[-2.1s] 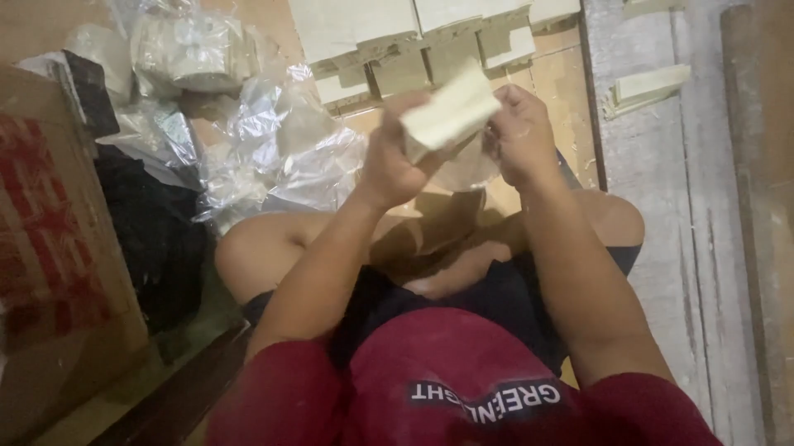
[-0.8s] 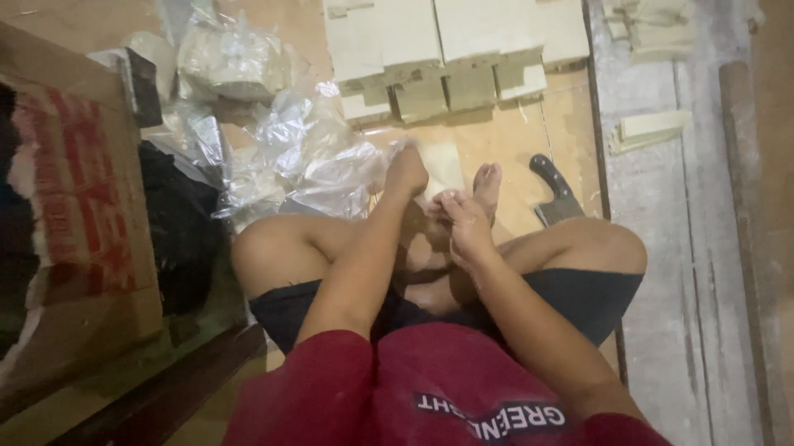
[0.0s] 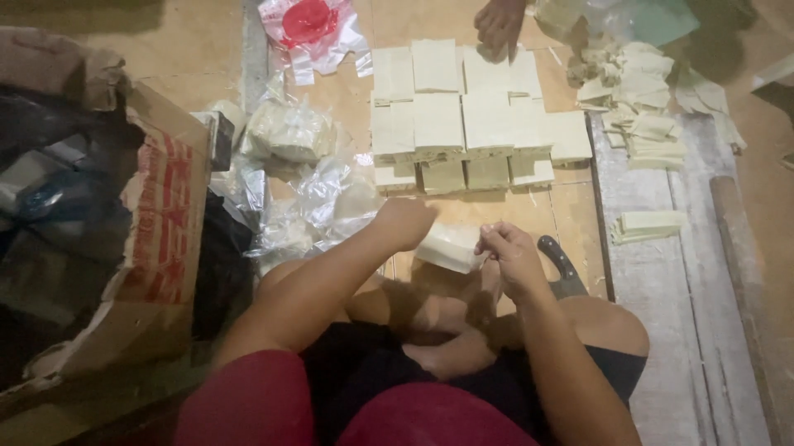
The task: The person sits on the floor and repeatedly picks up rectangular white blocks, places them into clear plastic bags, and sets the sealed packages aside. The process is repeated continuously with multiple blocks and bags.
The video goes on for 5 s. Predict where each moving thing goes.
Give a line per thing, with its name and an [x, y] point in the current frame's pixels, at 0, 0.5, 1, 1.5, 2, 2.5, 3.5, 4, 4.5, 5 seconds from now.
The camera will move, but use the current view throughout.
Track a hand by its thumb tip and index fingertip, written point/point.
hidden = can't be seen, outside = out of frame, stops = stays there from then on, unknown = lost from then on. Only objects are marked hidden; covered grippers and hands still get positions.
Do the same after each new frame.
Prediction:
white rectangular block of sheets: [449, 245] [435, 241] [441, 260] [434, 243] [450, 230] [444, 221] [455, 213] [454, 226] [446, 222] [445, 225]
clear plastic bag: [452, 245] [436, 235] [443, 255] [436, 238] [452, 225] [445, 215] [456, 207] [455, 220] [446, 215] [445, 219]
left hand: [418, 228]/[419, 229] [465, 230]/[466, 225] [449, 240]/[447, 239] [457, 217]/[455, 225] [433, 251]/[442, 210] [454, 249]/[441, 217] [443, 219]/[454, 211] [443, 223]/[443, 221] [447, 212]/[447, 216] [439, 245]/[428, 214]
right hand: [482, 227]/[482, 237] [461, 221]/[454, 199] [460, 236]/[459, 228] [457, 226]/[458, 232] [482, 219]/[488, 210] [450, 227]/[452, 226] [452, 210]/[447, 193] [449, 218]/[446, 201] [449, 216]/[451, 215] [445, 249]/[465, 236]

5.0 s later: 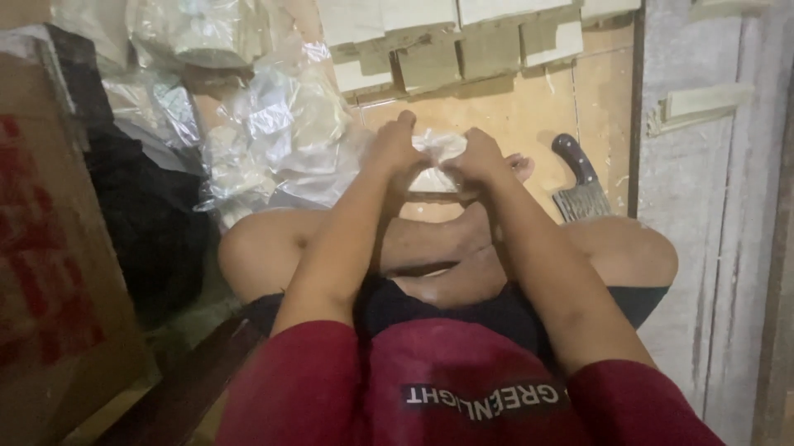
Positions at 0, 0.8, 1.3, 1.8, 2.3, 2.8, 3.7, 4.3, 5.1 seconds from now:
white rectangular block of sheets: [437, 161] [253, 34] [208, 31] [184, 17] stops
clear plastic bag: [437, 155] [252, 35] [207, 31] [183, 18] stops
white rectangular block of sheets: [419, 14] [419, 14] [419, 14] [419, 14] [419, 14] [419, 14] [419, 14] [419, 14] outside
clear plastic bag: hidden hidden hidden [280, 125] [339, 163] [416, 193] [457, 184] [438, 162] [454, 130]
left hand: [431, 168]/[414, 126] [227, 17]/[244, 16] [177, 15]/[169, 48] [233, 120]/[227, 54] [307, 174]/[350, 126] [387, 148]/[398, 149] [453, 197]/[454, 188] [410, 39]/[391, 26] outside
right hand: [440, 168]/[464, 145] [429, 122]/[434, 111] [416, 133]/[425, 126] [420, 143]/[429, 132] [354, 209]/[358, 146] [433, 196]/[439, 187] [457, 167]/[479, 191] [483, 148]/[486, 125] [473, 142]/[475, 154]

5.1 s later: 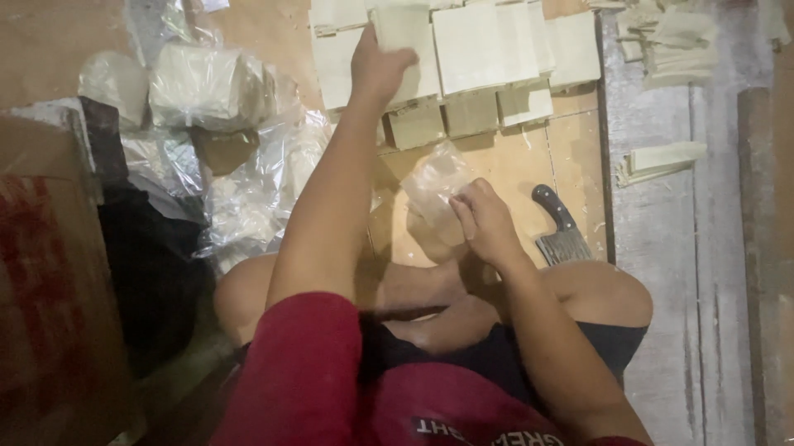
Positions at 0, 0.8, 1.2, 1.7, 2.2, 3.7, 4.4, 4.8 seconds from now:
white rectangular block of sheets: [407, 52] [472, 220] [462, 229] [400, 149] [418, 207] [423, 246] [411, 230] [418, 210]
clear plastic bag: [438, 188] [478, 262] [463, 263] [398, 174] [418, 213] [425, 241] [413, 226] [420, 204]
left hand: [411, 58]/[392, 29] [464, 256]/[456, 208] [436, 259]/[460, 216] [389, 169]/[390, 165] [410, 194]/[393, 156] [421, 219]/[428, 215] [430, 193]/[429, 200] [414, 226]/[407, 163]
right hand: [455, 200]/[458, 209] [515, 192]/[493, 208] [491, 209]/[486, 231] [408, 274]/[410, 275] [448, 230]/[435, 237] [433, 202]/[428, 185] [436, 189]/[443, 193] [475, 197]/[467, 183]

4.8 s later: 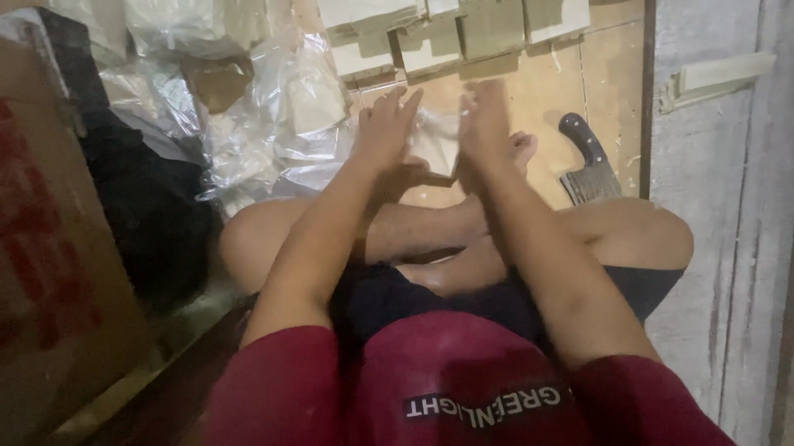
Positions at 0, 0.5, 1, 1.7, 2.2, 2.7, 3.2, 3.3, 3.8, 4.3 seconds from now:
white rectangular block of sheets: [433, 146] [430, 132] [431, 145] [440, 148] [431, 147] [433, 148] [404, 132] [359, 79] [182, 3] outside
clear plastic bag: [434, 139] [431, 124] [431, 137] [440, 138] [431, 139] [433, 142] [404, 124] [359, 79] [182, 3] outside
left hand: [428, 163]/[420, 91] [449, 148]/[427, 109] [394, 116]/[393, 120] [441, 121]/[435, 104] [433, 111]/[432, 119] [426, 140]/[419, 111] [431, 135]/[411, 99] [376, 83]/[334, 59] [191, 35]/[167, 1] [252, 99]/[258, 90]
right hand: [496, 128]/[487, 113] [445, 113]/[446, 117] [476, 116]/[483, 107] [436, 119]/[438, 78] [441, 117]/[437, 104] [446, 126]/[458, 121] [443, 119]/[457, 101] [451, 96]/[458, 91] [424, 118]/[433, 117] [426, 115]/[432, 117]

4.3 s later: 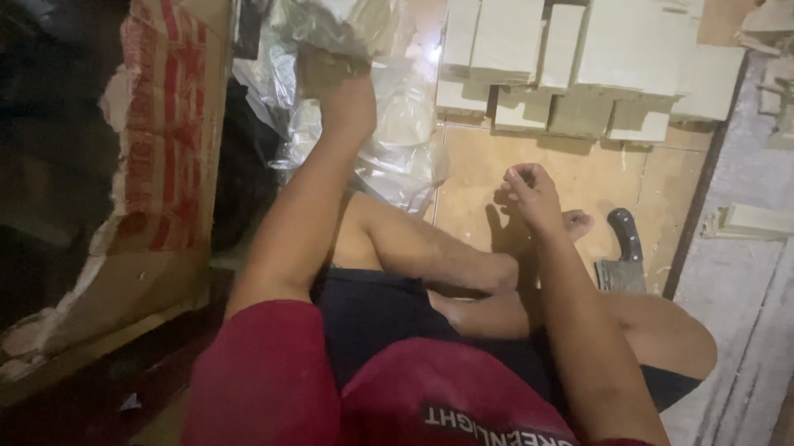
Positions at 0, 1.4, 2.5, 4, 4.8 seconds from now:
white rectangular block of sheets: [506, 37] [506, 37] [517, 43] [577, 240] [523, 157]
clear plastic bag: hidden [511, 196] [510, 196] [554, 273] [511, 169]
left hand: [361, 104]/[367, 98] [480, 166]/[482, 118] [504, 47]/[472, 34] [549, 261]/[576, 223] [523, 146]/[498, 140]
right hand: [510, 171]/[511, 174] [575, 214]/[586, 230] [545, 208]/[542, 219] [608, 194]/[579, 204] [500, 246]/[499, 237]

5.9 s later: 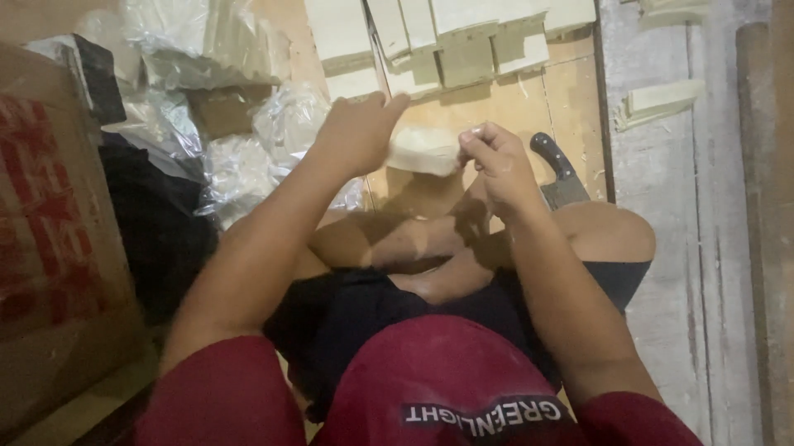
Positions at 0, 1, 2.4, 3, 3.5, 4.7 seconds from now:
white rectangular block of sheets: [423, 151] [427, 177] [414, 142] [412, 157] [425, 159] [408, 164]
clear plastic bag: [426, 149] [429, 173] [415, 135] [412, 152] [425, 152] [408, 157]
left hand: [388, 140]/[394, 119] [418, 155]/[424, 157] [427, 153]/[413, 123] [372, 129]/[374, 136] [420, 125]/[419, 131] [414, 121]/[406, 132]
right hand: [459, 138]/[461, 150] [442, 147]/[435, 128] [429, 120]/[428, 125] [450, 134]/[454, 132] [416, 125]/[402, 109] [416, 135]/[422, 133]

